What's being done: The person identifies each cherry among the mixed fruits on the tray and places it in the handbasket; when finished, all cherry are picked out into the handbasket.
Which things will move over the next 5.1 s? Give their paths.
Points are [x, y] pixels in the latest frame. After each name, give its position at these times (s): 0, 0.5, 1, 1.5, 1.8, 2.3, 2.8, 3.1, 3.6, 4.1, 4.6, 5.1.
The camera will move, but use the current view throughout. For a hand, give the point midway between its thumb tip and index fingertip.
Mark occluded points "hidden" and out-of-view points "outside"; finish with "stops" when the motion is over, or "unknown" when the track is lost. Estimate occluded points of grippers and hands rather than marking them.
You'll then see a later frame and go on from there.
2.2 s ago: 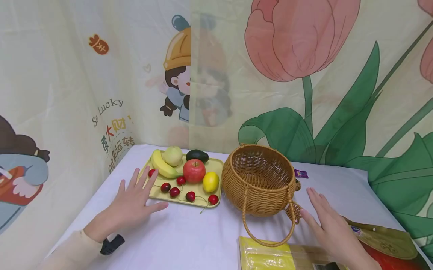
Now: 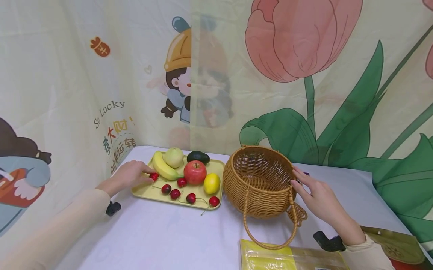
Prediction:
bright red cherry: [154, 177] [155, 178] [151, 176] [151, 163] [166, 152] [205, 146] [241, 153] [257, 158] [269, 171] [275, 173] [271, 179] [270, 179]
left hand: [153, 178] [154, 178] [150, 178] [149, 166] [166, 155] [204, 149] [241, 155] [255, 162] [270, 172] [274, 176] [271, 182] [270, 182]

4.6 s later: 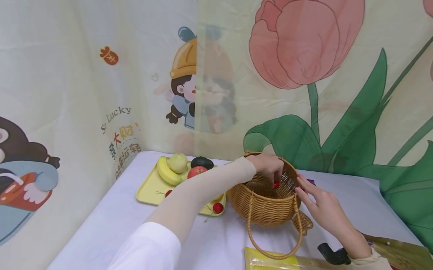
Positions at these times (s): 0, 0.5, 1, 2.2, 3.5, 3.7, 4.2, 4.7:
bright red cherry: [276, 184] [275, 185] [268, 190] stops
left hand: [276, 187] [275, 188] [276, 178] [172, 142] [166, 197] stops

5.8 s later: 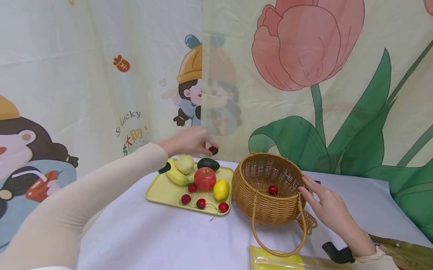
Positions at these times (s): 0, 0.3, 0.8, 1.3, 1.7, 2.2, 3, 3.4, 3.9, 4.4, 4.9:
dark red cherry: [213, 150] [234, 145] [256, 145] [279, 155] [284, 162] [281, 177] [269, 194] hidden hidden hidden hidden
left hand: [214, 154] [235, 150] [253, 150] [278, 161] [286, 170] [282, 180] [280, 183] [281, 183] [283, 179] [272, 159] [231, 146]

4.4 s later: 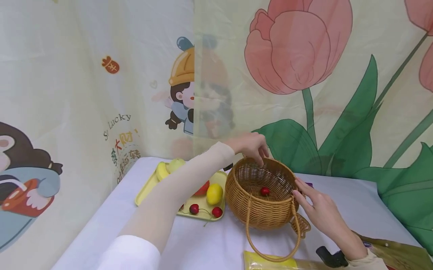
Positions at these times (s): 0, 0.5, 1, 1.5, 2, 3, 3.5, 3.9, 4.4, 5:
deep red cherry: [181, 207] [181, 207] [181, 207] [181, 207] [181, 207] [179, 204] [175, 196] [180, 175] [216, 156] [255, 154]
left hand: [266, 162] [224, 150] [173, 167] [163, 193] [178, 205] [180, 206] [176, 199] [181, 178] [216, 159] [256, 157]

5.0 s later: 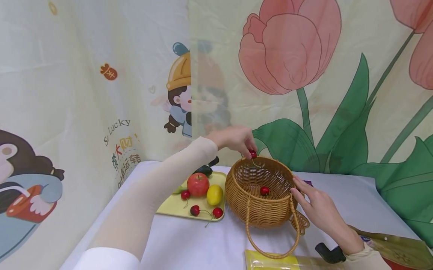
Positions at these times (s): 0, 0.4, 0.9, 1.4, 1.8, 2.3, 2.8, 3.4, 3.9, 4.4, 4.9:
deep red cherry: [252, 154] [264, 160] [274, 175] [269, 183] hidden hidden hidden [244, 186] stops
left hand: [253, 157] [266, 162] [276, 177] [270, 185] [269, 185] [269, 185] [271, 185] [267, 169] [228, 152] [180, 166] [173, 192]

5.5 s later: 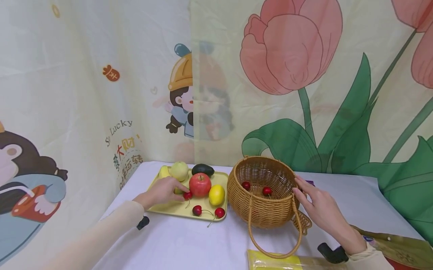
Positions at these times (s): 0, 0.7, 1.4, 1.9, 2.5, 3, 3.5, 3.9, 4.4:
bright red cherry: [187, 195] [188, 197] [186, 195] [183, 177] [213, 155] [251, 161] [271, 170] [278, 177] [276, 185]
left hand: [186, 198] [188, 199] [186, 197] [183, 180] [213, 157] [251, 163] [273, 172] [279, 179] [277, 186]

